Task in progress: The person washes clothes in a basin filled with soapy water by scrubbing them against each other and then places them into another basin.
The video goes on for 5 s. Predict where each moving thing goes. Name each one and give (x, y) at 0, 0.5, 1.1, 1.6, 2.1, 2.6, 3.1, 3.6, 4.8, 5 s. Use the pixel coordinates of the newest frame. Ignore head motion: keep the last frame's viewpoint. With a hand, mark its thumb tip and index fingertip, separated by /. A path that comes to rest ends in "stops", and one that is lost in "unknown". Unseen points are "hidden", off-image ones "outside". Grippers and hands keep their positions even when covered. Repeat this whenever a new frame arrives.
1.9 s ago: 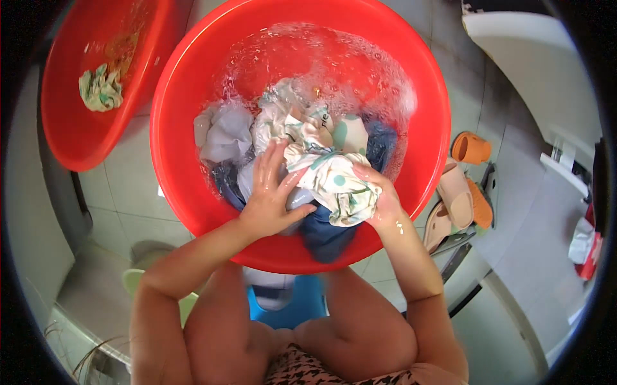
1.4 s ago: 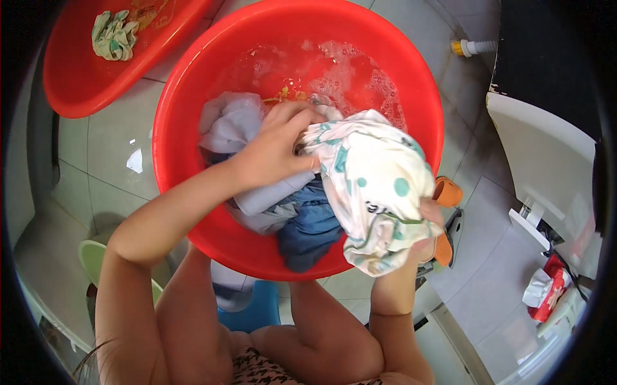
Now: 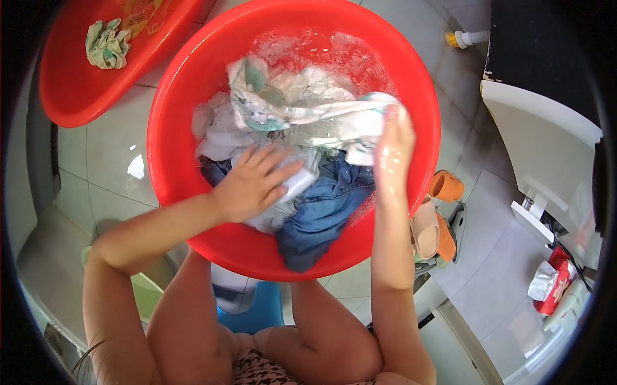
white garment with teal print: (318, 114) (404, 176) (298, 121) (298, 97) (292, 94) (311, 110) (291, 102) (294, 81) (290, 91) (315, 96)
left hand: (282, 188)/(301, 161) (295, 143)/(293, 100) (326, 84)/(322, 81) (282, 106)/(292, 94) (282, 105)/(286, 82) (312, 78)/(317, 89) (279, 90)/(281, 76) (293, 110)/(304, 97) (287, 94)/(292, 72) (289, 92)/(288, 66)
right hand: (393, 107)/(381, 100) (506, 266)/(550, 183) (326, 130)/(331, 102) (312, 118)/(318, 89) (330, 107)/(329, 92) (371, 126)/(366, 110) (311, 93)/(321, 95) (308, 116)/(316, 87) (320, 103)/(329, 93) (381, 88)/(374, 88)

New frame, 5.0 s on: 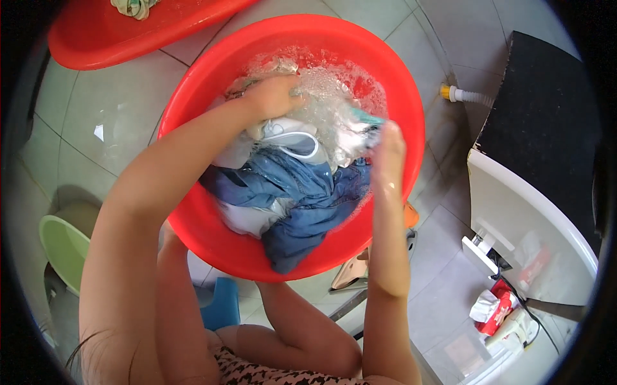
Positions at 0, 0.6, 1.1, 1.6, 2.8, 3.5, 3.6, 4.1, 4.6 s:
white garment with teal print: (323, 116) (307, 102) (312, 109) (367, 178) (308, 137) (310, 143) (322, 147) (294, 137) (318, 135)
left hand: (300, 104)/(305, 79) (302, 117)/(298, 111) (293, 120)/(290, 113) (321, 132)/(317, 129) (316, 117)/(309, 109) (288, 124)/(290, 126) (303, 117)/(308, 119) (287, 98)/(290, 92) (324, 152)/(326, 150)
right hand: (384, 126)/(376, 123) (324, 123)/(327, 117) (320, 136)/(320, 128) (483, 239)/(482, 215) (336, 135)/(344, 136) (331, 160)/(331, 153) (344, 163)/(345, 152) (319, 126)/(326, 121) (339, 114)/(328, 118)

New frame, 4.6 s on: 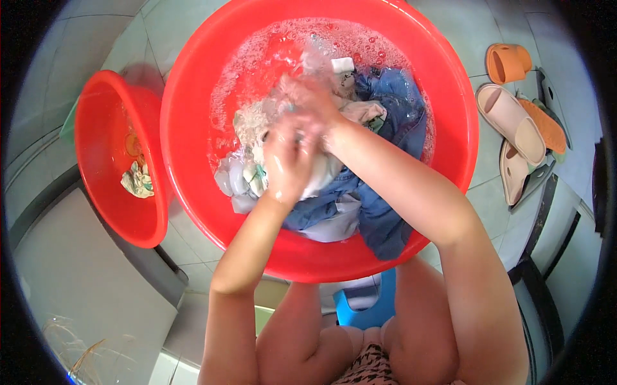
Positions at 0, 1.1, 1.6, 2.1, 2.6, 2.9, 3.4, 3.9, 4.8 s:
white garment with teal print: (284, 120) (294, 120) (294, 141) (294, 127) (285, 122) (296, 110) (292, 139) (281, 120) (274, 124)
left hand: (304, 126)/(302, 124) (281, 114)/(275, 99) (281, 96)/(280, 106) (277, 94)/(279, 93) (285, 108)/(276, 94) (307, 110)/(299, 118) (307, 181)/(291, 147) (264, 143)/(266, 111) (263, 148)/(254, 136)
right hand: (282, 82)/(279, 96) (295, 93)/(292, 93) (284, 98)/(270, 113) (294, 78)/(297, 88) (291, 87)/(291, 85) (291, 97)/(275, 107) (296, 156)/(290, 139) (305, 136)/(306, 125) (304, 123)/(307, 108)

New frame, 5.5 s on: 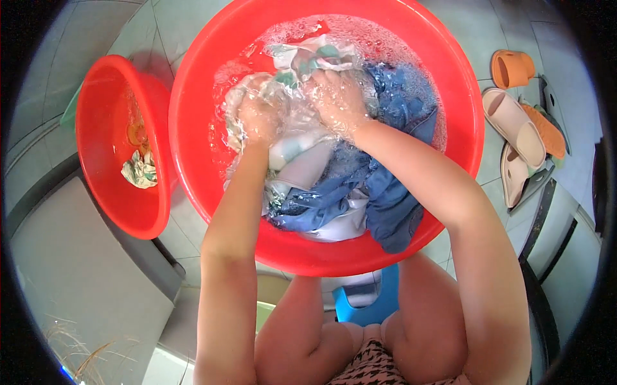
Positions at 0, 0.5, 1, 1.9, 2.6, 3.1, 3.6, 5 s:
white garment with teal print: (291, 111) (302, 124) (299, 109) (295, 103) (292, 85) (292, 104) (292, 96) (300, 98)
left hand: (281, 95)/(273, 82) (313, 80)/(301, 92) (275, 98)/(267, 91) (252, 100)/(248, 90) (295, 115)/(290, 86) (240, 123)/(241, 98) (285, 103)/(277, 93) (260, 99)/(270, 95)
right hand: (311, 95)/(312, 85) (304, 84)/(296, 98) (313, 97)/(318, 97) (328, 73)/(335, 76) (300, 116)/(304, 102) (326, 107)/(327, 98) (313, 92)/(317, 86) (334, 103)/(336, 92)

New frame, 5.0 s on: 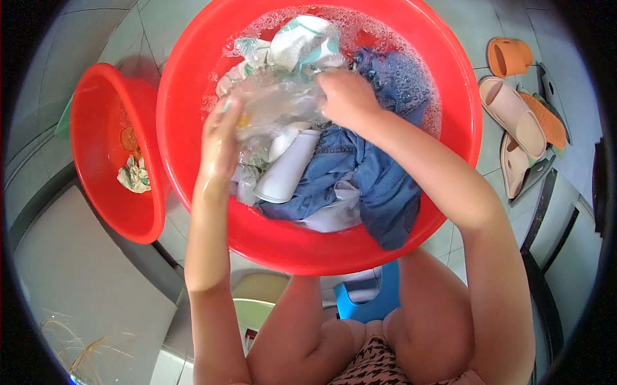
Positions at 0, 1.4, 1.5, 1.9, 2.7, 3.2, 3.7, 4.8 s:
white garment with teal print: (280, 96) (287, 97) (313, 97) (274, 90) (286, 93) (278, 98) (278, 92) (264, 122)
left hand: (237, 101)/(249, 95) (275, 130)/(268, 126) (264, 137)/(259, 134) (248, 104)/(246, 89) (254, 117)/(250, 100) (274, 106)/(261, 91) (297, 110)/(293, 107) (255, 147)/(248, 127)
right hand: (316, 99)/(318, 87) (326, 63)/(312, 67) (371, 33)/(348, 38) (291, 82)/(295, 67) (346, 30)/(335, 35) (302, 91)/(303, 74) (286, 69)/(278, 94) (314, 128)/(308, 112)

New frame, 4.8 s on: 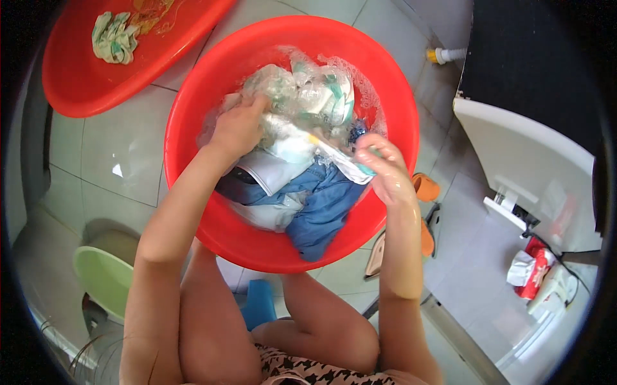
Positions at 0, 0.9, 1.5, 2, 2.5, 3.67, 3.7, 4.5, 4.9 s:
white garment with teal print: (304, 120) (377, 182) (315, 119) (301, 112) (309, 136) (342, 128) (343, 129) (363, 151) (293, 126)
left hand: (260, 125)/(270, 107) (309, 149)/(309, 112) (285, 115)/(299, 97) (296, 110)/(297, 80) (307, 99)/(310, 90) (303, 140)/(305, 139) (304, 144)/(308, 148) (314, 99)/(317, 92) (260, 157)/(248, 145)
right hand: (351, 156)/(350, 145) (524, 257)/(511, 191) (342, 125)/(347, 106) (314, 100)/(324, 90) (336, 109)/(336, 100) (383, 120)/(370, 108) (393, 123)/(378, 108) (496, 214)/(487, 176) (346, 200)/(355, 183)

